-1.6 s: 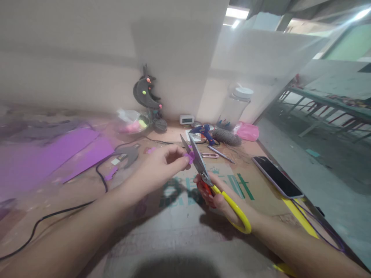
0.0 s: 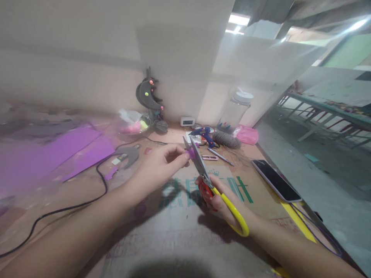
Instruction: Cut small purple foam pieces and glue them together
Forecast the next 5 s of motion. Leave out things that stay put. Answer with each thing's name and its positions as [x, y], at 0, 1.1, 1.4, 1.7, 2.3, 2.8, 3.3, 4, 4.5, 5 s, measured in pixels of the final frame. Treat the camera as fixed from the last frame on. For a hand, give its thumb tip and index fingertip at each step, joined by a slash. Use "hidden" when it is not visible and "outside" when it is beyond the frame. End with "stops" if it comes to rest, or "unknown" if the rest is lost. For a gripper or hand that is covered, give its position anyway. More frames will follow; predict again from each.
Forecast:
scissors with red and yellow handles: [210, 187] [209, 188] [209, 187] [210, 187] [211, 187] [210, 187] [210, 187] [215, 177] [212, 165] [210, 165]
small purple foam piece: [191, 154] [189, 154] [190, 156] [192, 157] [192, 158] [191, 158] [189, 158] [172, 159] [149, 152] [149, 153]
left hand: [190, 154]/[187, 162] [186, 157]/[183, 162] [192, 158]/[188, 167] [198, 161]/[193, 171] [198, 161]/[196, 173] [194, 159]/[192, 171] [188, 158]/[188, 169] [171, 160]/[166, 167] [151, 159]/[143, 161] [188, 175]/[188, 169]
right hand: [216, 199]/[197, 187] [214, 203]/[196, 189] [215, 202]/[197, 187] [214, 202]/[196, 186] [215, 200]/[198, 186] [214, 200]/[198, 188] [214, 199]/[198, 189] [205, 183]/[202, 174] [209, 170]/[210, 159] [207, 169]/[210, 158]

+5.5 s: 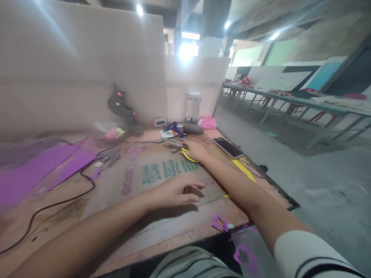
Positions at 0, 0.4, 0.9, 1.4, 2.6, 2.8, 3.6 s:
scissors with red and yellow handles: [182, 149] [182, 150] [184, 159] stops
purple foam offcut: [219, 224] [228, 237] hidden hidden hidden hidden hidden
smartphone in lilac case: [228, 148] [228, 148] [228, 148] hidden [217, 161] [217, 161] [220, 152]
left hand: [204, 206]/[209, 193] [227, 222]/[230, 227] [172, 169]/[175, 171] stops
right hand: [180, 152]/[182, 144] [180, 154]/[181, 144] [198, 154]/[195, 147] unknown

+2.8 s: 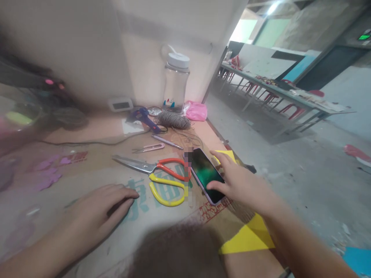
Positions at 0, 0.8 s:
smartphone in lilac case: [208, 175] [211, 158]
right hand: [207, 179]/[210, 152] [214, 171]/[213, 151]

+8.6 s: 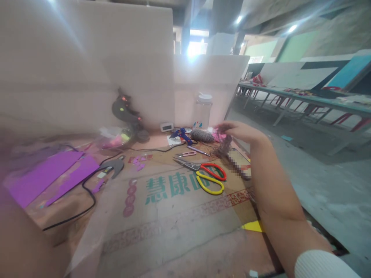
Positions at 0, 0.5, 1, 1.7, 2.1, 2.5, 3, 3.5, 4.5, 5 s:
loose bundle of grey yarn: [224, 145] [219, 149] [214, 154] [211, 153] stops
long translucent glue stick: hidden hidden hidden hidden hidden hidden hidden hidden [18, 118] [213, 113]
right hand: [228, 135]/[216, 130] [171, 160]/[161, 151] [226, 133]/[228, 138] [174, 168]/[176, 175] [183, 156]/[184, 164] [181, 158]/[184, 166] [179, 166]/[185, 173] [177, 169]/[183, 176] [177, 164]/[178, 170] [182, 122]/[180, 128]

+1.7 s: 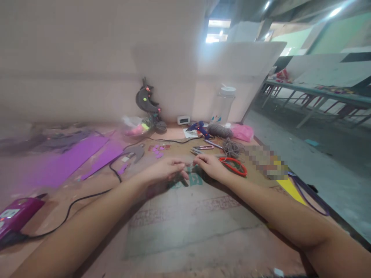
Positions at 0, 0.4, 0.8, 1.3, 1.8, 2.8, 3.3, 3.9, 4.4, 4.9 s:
long translucent glue stick: hidden hidden hidden hidden hidden [60, 103] [240, 104] [238, 96] [240, 99] [223, 101]
left hand: [189, 166]/[190, 169] [184, 163]/[183, 169] [184, 164]/[184, 171] [136, 126]/[138, 126] [129, 126]/[127, 124] [63, 106]/[61, 103] [200, 128]/[201, 131] [198, 127]/[198, 117] [195, 129]/[197, 125] [192, 109]/[192, 105]
right hand: [193, 159]/[194, 167] [201, 149]/[202, 157] [200, 151]/[201, 159] [196, 158]/[202, 166] [194, 160]/[199, 169] [196, 155]/[196, 162] [205, 113]/[202, 119] [212, 113]/[211, 115] [212, 114]/[211, 116] [210, 109]/[210, 111]

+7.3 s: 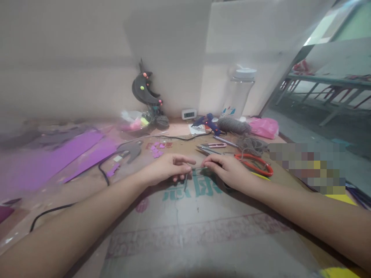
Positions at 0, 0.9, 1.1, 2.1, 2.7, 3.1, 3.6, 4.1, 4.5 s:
left hand: [192, 169]/[196, 165] [192, 162]/[190, 161] [188, 163]/[191, 161] [191, 162]/[190, 169] [195, 173]/[200, 156] [193, 160]/[192, 171] [188, 150]/[186, 158] [189, 151]/[187, 160] [196, 167]/[191, 178]
right hand: [205, 162]/[202, 168] [202, 172]/[200, 175] [202, 170]/[202, 177] [203, 162]/[205, 168] [205, 156]/[206, 162] [209, 162]/[206, 159] outside [211, 256]/[185, 211] [202, 176]/[199, 151]

